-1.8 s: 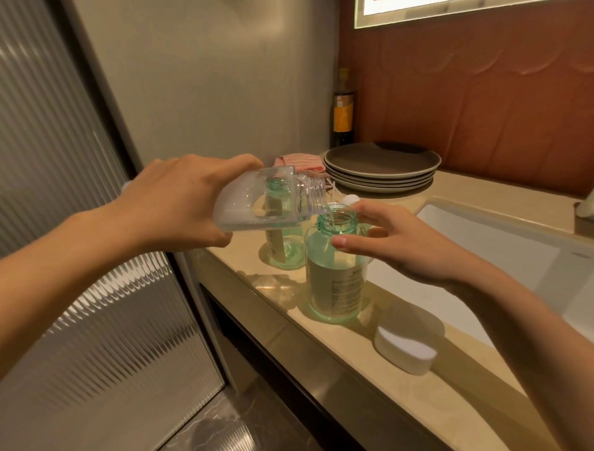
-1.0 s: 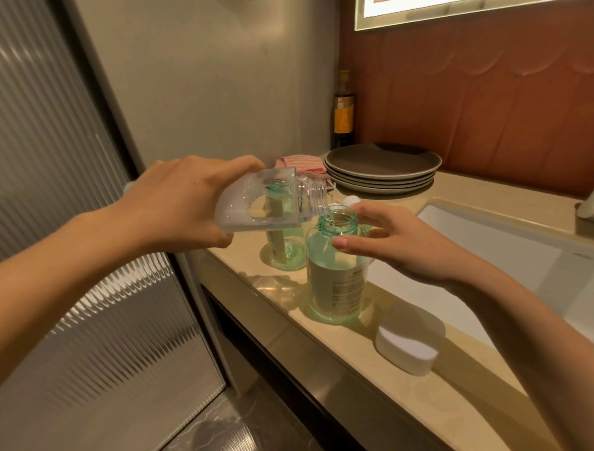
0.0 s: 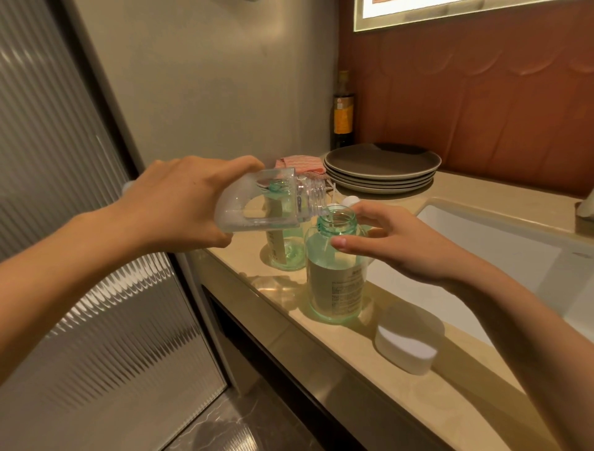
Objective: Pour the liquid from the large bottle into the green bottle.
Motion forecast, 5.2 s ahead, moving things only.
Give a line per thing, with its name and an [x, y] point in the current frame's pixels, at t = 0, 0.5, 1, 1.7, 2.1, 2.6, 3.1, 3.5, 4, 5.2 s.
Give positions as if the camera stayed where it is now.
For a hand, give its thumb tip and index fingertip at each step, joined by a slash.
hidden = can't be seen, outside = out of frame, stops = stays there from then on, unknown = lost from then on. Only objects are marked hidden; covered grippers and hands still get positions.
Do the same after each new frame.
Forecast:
large clear plastic bottle: [230, 200] [230, 200] [233, 212] [183, 266] [192, 310] [198, 312] [203, 294] [224, 251] [248, 232] [237, 204]
green labelled bottle: [336, 269] [336, 269] [335, 268] [336, 264] [336, 264] [320, 255] [332, 260] [334, 269] [337, 267] [339, 267]
left hand: [234, 234]/[265, 169] [234, 235]/[265, 167] [237, 244]/[260, 177] [225, 306]/[196, 230] [232, 343]/[199, 274] [240, 348]/[207, 273] [237, 327]/[209, 261] [250, 287]/[239, 214] [258, 265]/[261, 192] [240, 233]/[267, 166]
right hand: [328, 243]/[326, 222] [331, 244]/[325, 221] [331, 242]/[326, 222] [311, 220]/[369, 223] [329, 251]/[345, 206] [294, 214]/[331, 196] [311, 239]/[352, 212] [314, 249]/[331, 218] [322, 251]/[336, 210] [321, 253]/[338, 208]

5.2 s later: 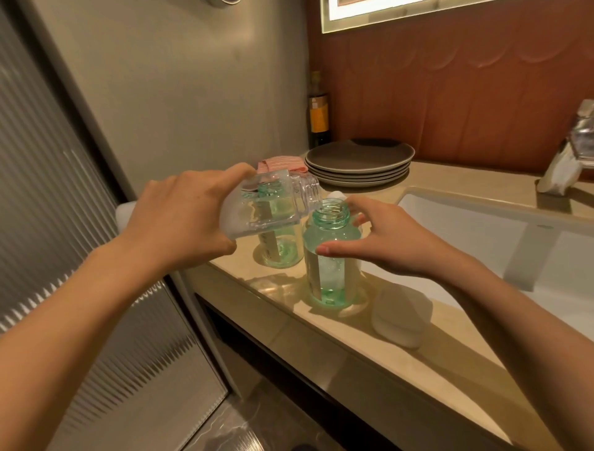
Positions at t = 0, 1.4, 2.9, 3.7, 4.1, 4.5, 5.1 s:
large clear plastic bottle: [230, 207] [229, 205] [240, 261] [204, 335] [192, 341] [189, 334] [166, 341]
green labelled bottle: [332, 258] [332, 258] [331, 257] [320, 240] [312, 232] [311, 239] [311, 239]
green labelled bottle: [278, 232] [278, 232] [278, 232] [278, 232] [278, 232] [267, 224] [242, 228]
left hand: [235, 234]/[256, 169] [234, 233]/[256, 165] [267, 293]/[257, 229] [248, 346]/[204, 297] [235, 351]/[191, 306] [230, 343]/[183, 295] [208, 349]/[161, 301]
right hand: [315, 245]/[326, 203] [314, 246]/[327, 203] [317, 245]/[330, 201] [301, 224]/[331, 184] [285, 218]/[316, 190] [239, 198]/[273, 145] [215, 226]/[225, 159]

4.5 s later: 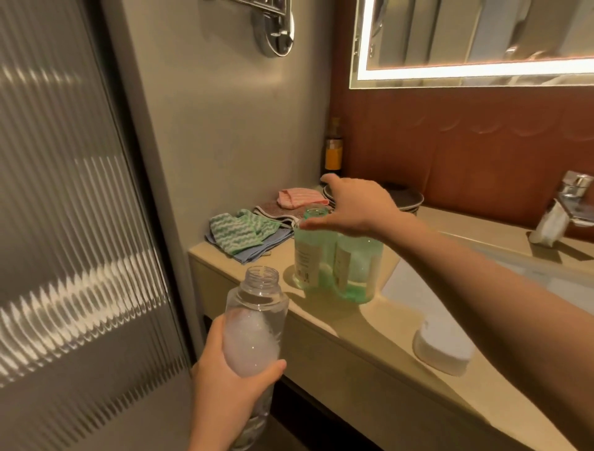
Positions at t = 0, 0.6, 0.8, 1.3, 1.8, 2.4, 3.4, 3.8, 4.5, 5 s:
large clear plastic bottle: [252, 352] [230, 358] [238, 356] [287, 324] [304, 272] [325, 254] [318, 239] [318, 233] stops
green labelled bottle: [314, 250] [294, 252] [303, 260] [397, 293] stops
left hand: [290, 362]/[248, 311] [269, 367]/[225, 316] [279, 367]/[234, 316] [321, 348]/[289, 290] [332, 305]/[316, 240] [344, 287]/[340, 223] [320, 267]/[343, 208] [318, 262]/[346, 203] [318, 259]/[350, 198] [319, 260]/[352, 200]
right hand: [297, 224]/[323, 180] [273, 247]/[284, 187] [285, 259]/[293, 188] [379, 289]/[393, 223] [400, 264]/[387, 236] [405, 266]/[386, 243] stops

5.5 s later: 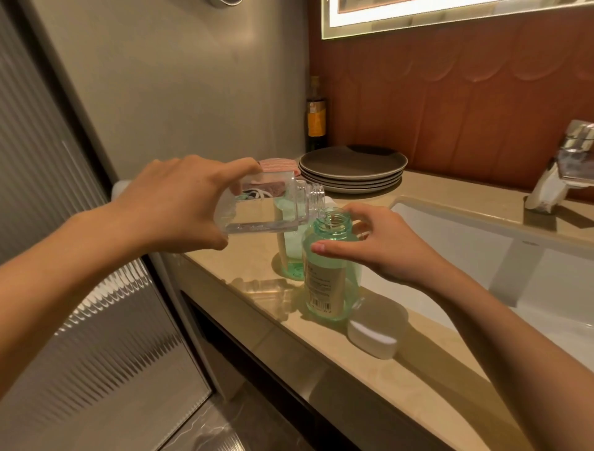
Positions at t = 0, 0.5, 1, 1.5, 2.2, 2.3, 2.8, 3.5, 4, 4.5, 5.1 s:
right hand: [314, 245]/[320, 214] [314, 244]/[322, 212] [311, 243]/[319, 219] [311, 243]/[318, 222] [310, 242]/[319, 221] [313, 244]/[318, 220] [313, 243]/[317, 220] [309, 243]/[318, 226] stops

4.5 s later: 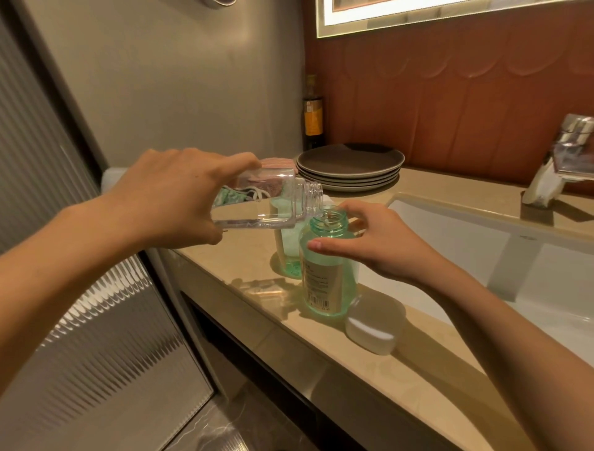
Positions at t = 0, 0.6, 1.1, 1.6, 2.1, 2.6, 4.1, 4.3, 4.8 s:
large clear plastic bottle: [219, 195] [219, 193] [218, 193] [218, 193] [218, 192] [218, 191] [219, 186] [219, 185] [221, 179]
left hand: [225, 225]/[263, 161] [227, 224]/[266, 159] [227, 216]/[267, 156] [228, 219]/[266, 158] [230, 218]/[268, 156] [228, 217]/[267, 155] [223, 218]/[272, 152] [225, 213]/[276, 147] [230, 201]/[287, 138]

